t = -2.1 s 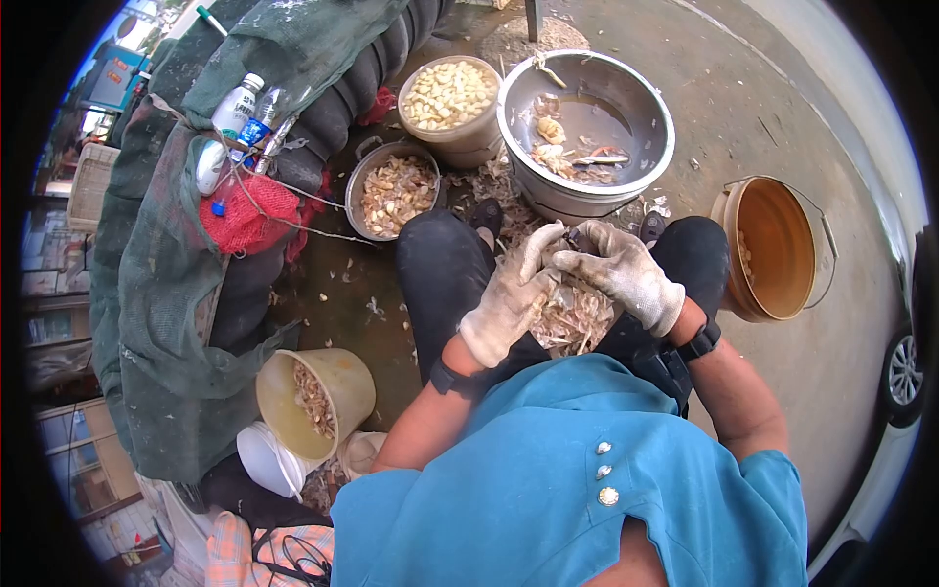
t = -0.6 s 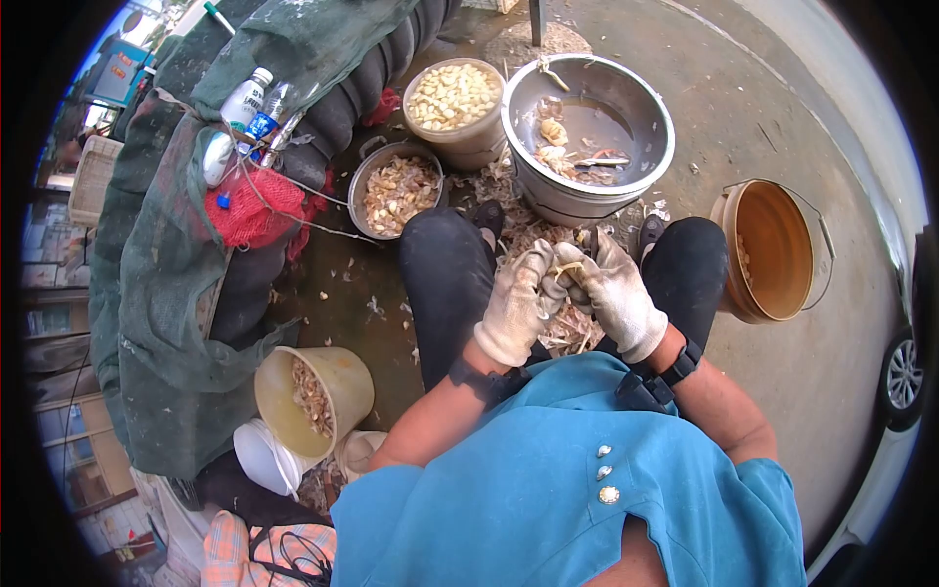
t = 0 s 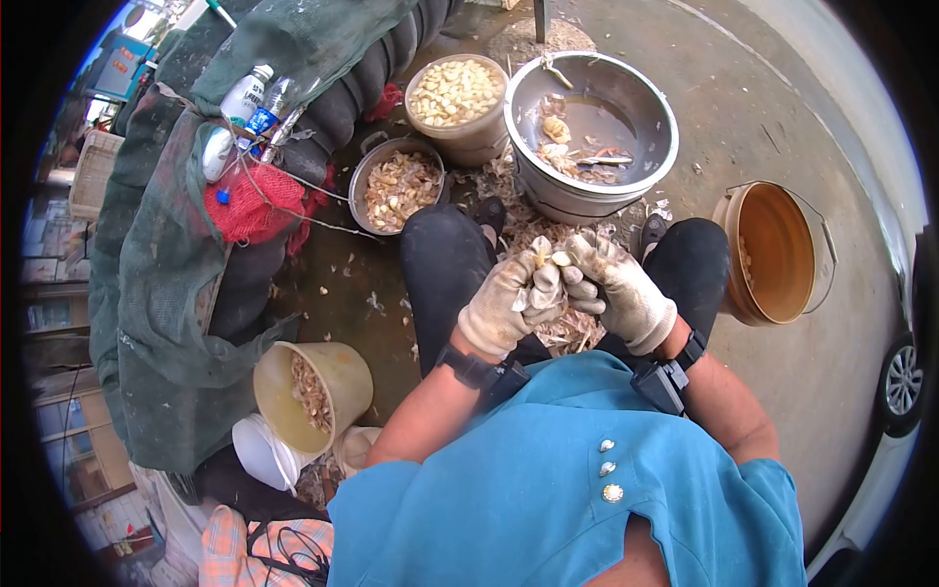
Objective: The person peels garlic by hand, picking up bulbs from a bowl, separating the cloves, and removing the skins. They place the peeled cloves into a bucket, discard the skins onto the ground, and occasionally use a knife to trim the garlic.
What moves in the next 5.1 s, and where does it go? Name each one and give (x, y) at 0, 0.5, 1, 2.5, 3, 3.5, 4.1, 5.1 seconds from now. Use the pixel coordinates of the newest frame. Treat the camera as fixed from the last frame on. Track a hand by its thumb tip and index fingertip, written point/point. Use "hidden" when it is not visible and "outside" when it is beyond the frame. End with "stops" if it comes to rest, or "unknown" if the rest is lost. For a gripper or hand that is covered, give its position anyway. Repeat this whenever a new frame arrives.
small dark paring knife: hidden hidden (605, 242) (780, 227) (629, 133) (613, 134) (594, 135) (601, 222)
partly peeled garlic piece: (546, 260) (563, 262) (544, 281) hidden hidden hidden hidden hidden
garlic bulb with loose papery skin: (555, 153) (555, 153) (555, 153) (555, 153) (555, 153) (553, 142) (574, 147) (574, 238)
left hand: (538, 265)/(556, 267) (556, 262)/(566, 241) (535, 258)/(553, 249) (563, 243)/(566, 244) (590, 240)/(592, 245) (601, 238)/(597, 237) (567, 158)/(577, 179) (559, 254)/(572, 211)
right hand: (577, 247)/(566, 261) (582, 238)/(569, 256) (589, 244)/(586, 268) (763, 219)/(771, 234) (616, 141)/(624, 138) (548, 153)/(550, 143) (582, 149)/(585, 137) (579, 248)/(587, 229)

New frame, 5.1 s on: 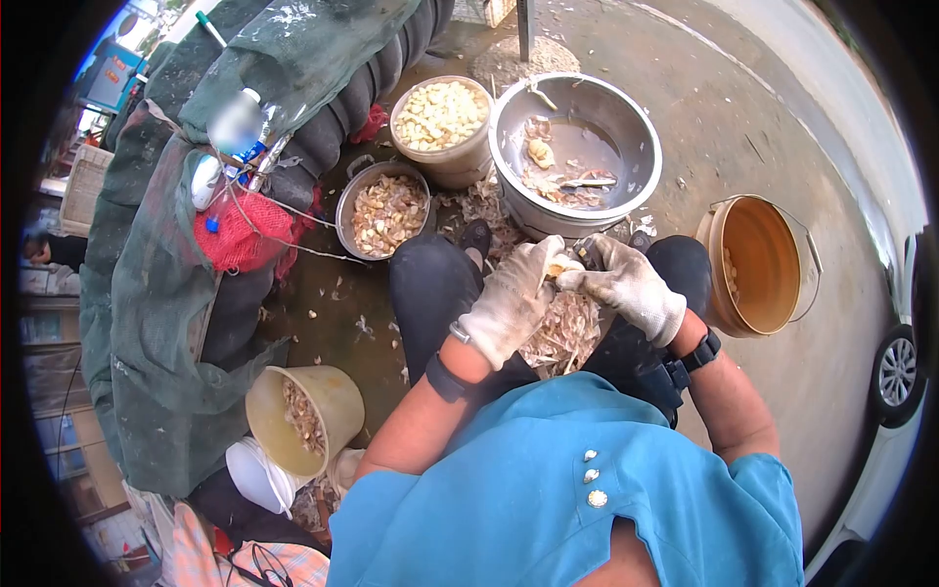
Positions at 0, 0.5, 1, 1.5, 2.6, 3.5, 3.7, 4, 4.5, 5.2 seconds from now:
small dark paring knife: (585, 252) (588, 272) (583, 285) (577, 298) hidden hidden hidden (575, 293) (563, 301) (565, 297)
garlic bulb with loose papery skin: (559, 269) (553, 279) (564, 301) (550, 305) (550, 321) (555, 309) (553, 303) (544, 295) (545, 301) (547, 310)
left hand: (544, 284)/(557, 242) (544, 297)/(540, 276) (541, 297)/(557, 291) (533, 299)/(547, 299) (542, 301)/(549, 308) (549, 312)/(563, 294) (542, 297)/(559, 281) (550, 302)/(555, 276) (545, 305)/(548, 284) (550, 324)/(559, 295)
right hand: (563, 280)/(571, 259) (562, 286)/(577, 267) (578, 308)/(565, 289) (568, 311)/(565, 292) (572, 323)/(555, 321) (572, 311)/(560, 303) (574, 316)/(567, 307) (579, 309)/(578, 291) (560, 318)/(572, 307) (566, 318)/(562, 307)

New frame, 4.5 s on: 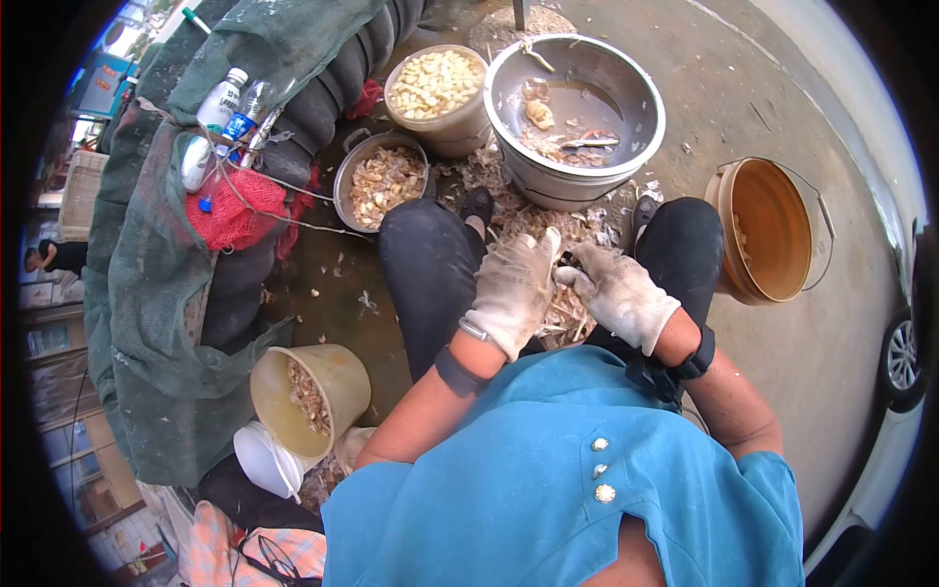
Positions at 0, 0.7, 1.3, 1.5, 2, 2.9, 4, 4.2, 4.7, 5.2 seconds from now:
small dark paring knife: (566, 258) (569, 254) (571, 250) (571, 253) (601, 240) (728, 222) (572, 263) (588, 251) (606, 238) (589, 252)
garlic bulb with loose papery skin: (547, 258) (549, 268) (546, 277) (543, 277) (567, 265) (556, 256) (547, 286) (546, 283) (555, 269) (553, 255)
left hand: (548, 264)/(550, 241) (553, 280)/(562, 251) (561, 289)/(569, 270) (563, 291)/(573, 279) (555, 278)/(559, 268) (540, 225)/(576, 244) (551, 301)/(562, 246) (546, 295)/(558, 234) (549, 260)/(566, 248) (543, 253)/(555, 245)
right hand: (563, 275)/(576, 265) (570, 277)/(566, 266) (559, 262)/(568, 238) (549, 272)/(569, 255) (583, 242)/(573, 261) (710, 213)/(705, 214) (555, 288)/(561, 273) (572, 262)/(569, 285) (586, 243)/(573, 257) (562, 260)/(565, 258)

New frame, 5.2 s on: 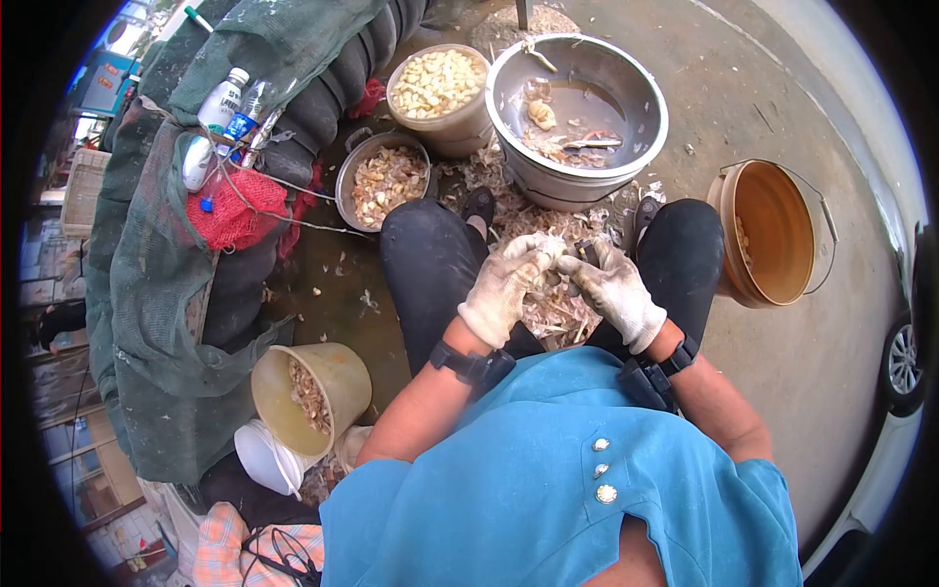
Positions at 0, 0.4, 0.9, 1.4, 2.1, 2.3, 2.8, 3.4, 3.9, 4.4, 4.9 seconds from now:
small dark paring knife: (590, 254) hidden hidden hidden hidden hidden hidden (568, 269) hidden hidden hidden
garlic bulb with loose papery skin: (553, 257) (552, 254) (558, 255) (553, 256) (551, 250) (550, 247) (545, 251) (548, 268) (550, 275) (552, 271) (553, 283)
left hand: (543, 255)/(556, 247) (537, 253)/(555, 243) (552, 255)/(562, 258) (533, 259)/(554, 244) (532, 248)/(555, 252) (542, 254)/(561, 248) (528, 236)/(552, 244) (545, 282)/(556, 257) (554, 284)/(569, 262) (552, 283)/(562, 269) (551, 303)/(564, 285)
right hand: (562, 262)/(565, 260) (578, 276)/(563, 264) (572, 279)/(562, 266) (573, 272)/(550, 269) (572, 268)/(554, 265) (572, 262)/(557, 258) (562, 285)/(546, 274) (571, 283)/(567, 268) (574, 282)/(565, 269) (572, 284)/(568, 275) (573, 300)/(567, 292)

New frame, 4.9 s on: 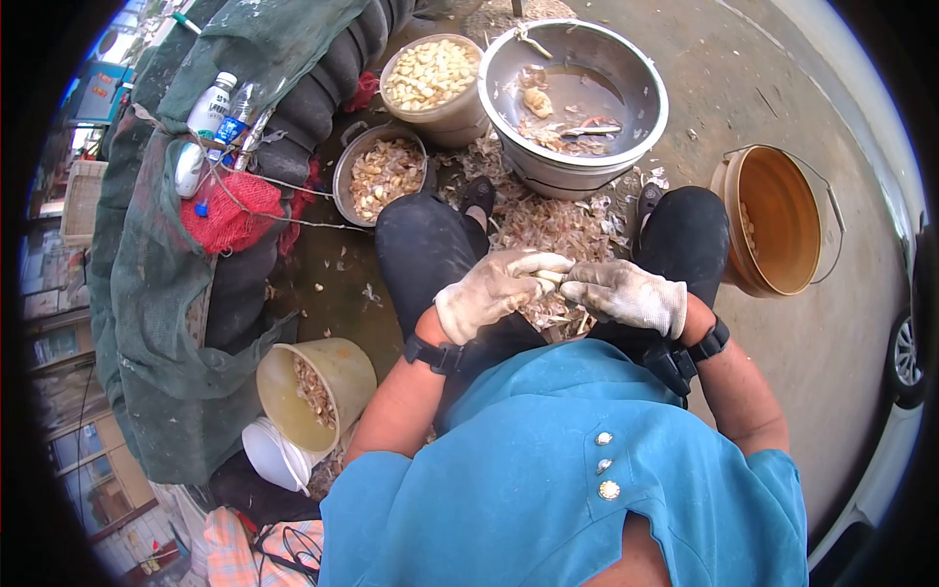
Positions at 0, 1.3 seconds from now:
right hand: (571, 295)/(565, 286) (579, 249)/(582, 271)

